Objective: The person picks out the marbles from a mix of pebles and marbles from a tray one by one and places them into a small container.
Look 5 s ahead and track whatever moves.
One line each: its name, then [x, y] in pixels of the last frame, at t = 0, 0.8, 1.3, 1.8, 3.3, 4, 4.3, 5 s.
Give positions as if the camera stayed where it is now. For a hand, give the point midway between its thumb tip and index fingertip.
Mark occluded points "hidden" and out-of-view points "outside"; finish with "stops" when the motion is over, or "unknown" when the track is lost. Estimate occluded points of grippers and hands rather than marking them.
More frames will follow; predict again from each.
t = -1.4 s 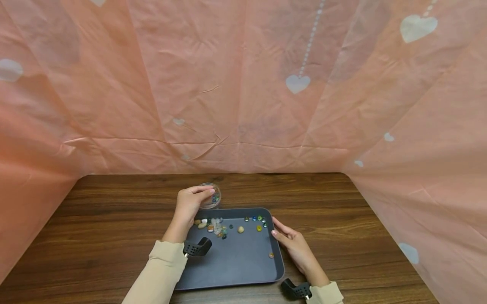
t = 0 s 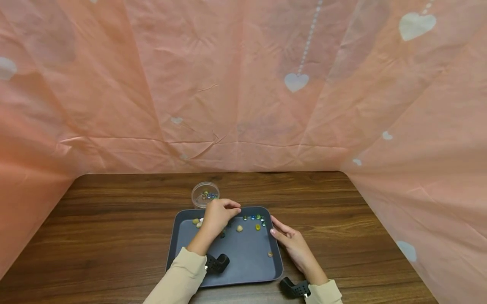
left hand: [245, 208] [253, 219] [254, 221] [255, 212] [211, 195] [252, 216] [258, 216] [262, 218]

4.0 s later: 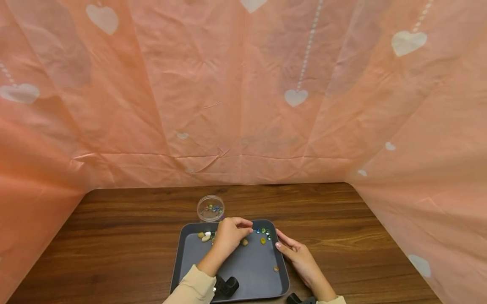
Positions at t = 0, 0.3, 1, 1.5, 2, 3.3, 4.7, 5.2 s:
blue glass marble: [258, 231] [258, 231] [260, 232] [263, 231] [252, 217] hidden hidden hidden
teal glass marble: [269, 238] [269, 238] [269, 238] [269, 238] [269, 238] [269, 238] [269, 238] [273, 262]
left hand: [257, 227] [262, 228] [266, 230] [269, 232] [255, 213] [217, 206] [278, 260] [280, 262]

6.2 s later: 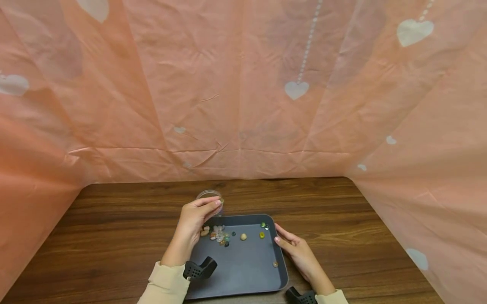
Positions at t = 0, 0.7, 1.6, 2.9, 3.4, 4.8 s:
left hand: [225, 201] [215, 202] [250, 215] [272, 227] [274, 228] [211, 199]

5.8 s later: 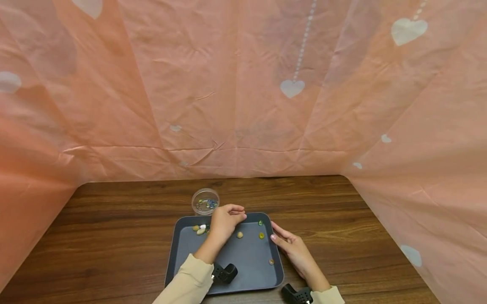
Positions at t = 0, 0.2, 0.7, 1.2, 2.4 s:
left hand: [249, 212] [257, 217] [265, 222] [269, 225] [221, 197]

